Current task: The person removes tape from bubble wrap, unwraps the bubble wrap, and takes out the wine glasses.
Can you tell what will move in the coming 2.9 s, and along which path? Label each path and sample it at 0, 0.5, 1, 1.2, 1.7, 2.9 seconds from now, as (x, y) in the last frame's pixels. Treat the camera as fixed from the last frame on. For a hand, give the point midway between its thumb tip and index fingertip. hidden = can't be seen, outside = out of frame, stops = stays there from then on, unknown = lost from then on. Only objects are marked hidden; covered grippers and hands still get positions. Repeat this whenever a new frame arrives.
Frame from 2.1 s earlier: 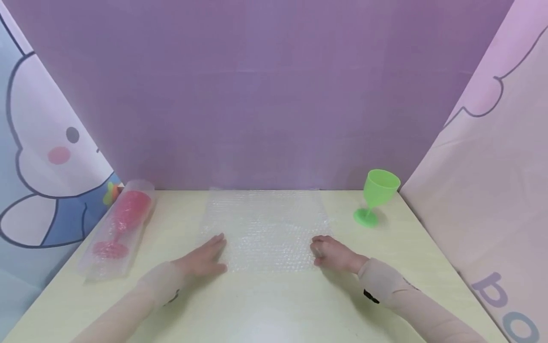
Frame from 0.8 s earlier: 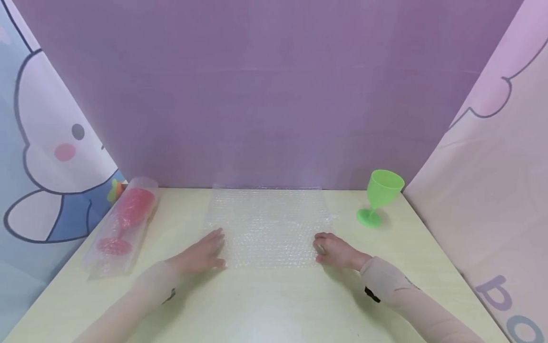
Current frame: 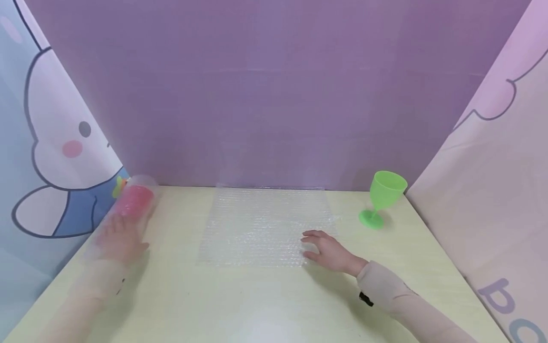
red plastic wine glass: (131, 212) (119, 212) (119, 212) (122, 214) (139, 213) (252, 233)
clear bubble wrap sheet: (126, 221) (113, 221) (114, 220) (118, 222) (139, 223) (253, 239)
left hand: (135, 230) (117, 231) (118, 231) (118, 228) (135, 222) (237, 245)

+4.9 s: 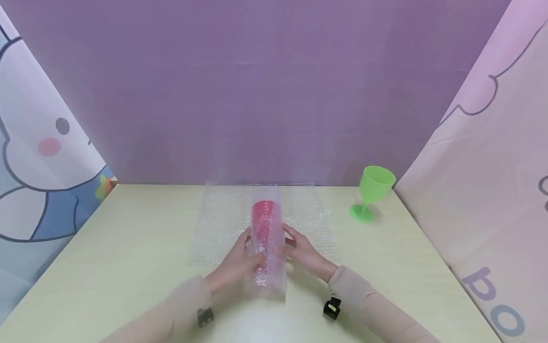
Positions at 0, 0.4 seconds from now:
left hand: (258, 240) (266, 223)

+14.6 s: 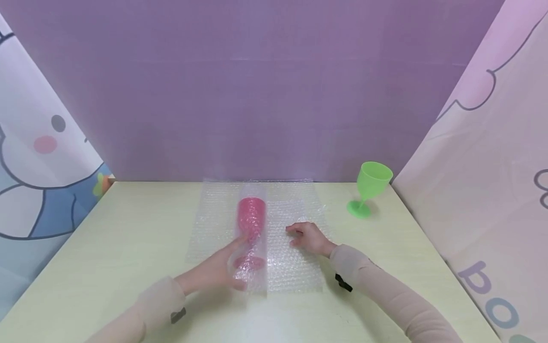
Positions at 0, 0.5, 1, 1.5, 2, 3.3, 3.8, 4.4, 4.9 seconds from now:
clear bubble wrap sheet: (271, 243) (270, 242) (268, 243) (265, 242) (261, 243) (249, 243) (246, 243) (241, 243) (237, 243)
left hand: (247, 258) (250, 259) (239, 256) (223, 256) (211, 254) (192, 254) (185, 255) (168, 250) (157, 249)

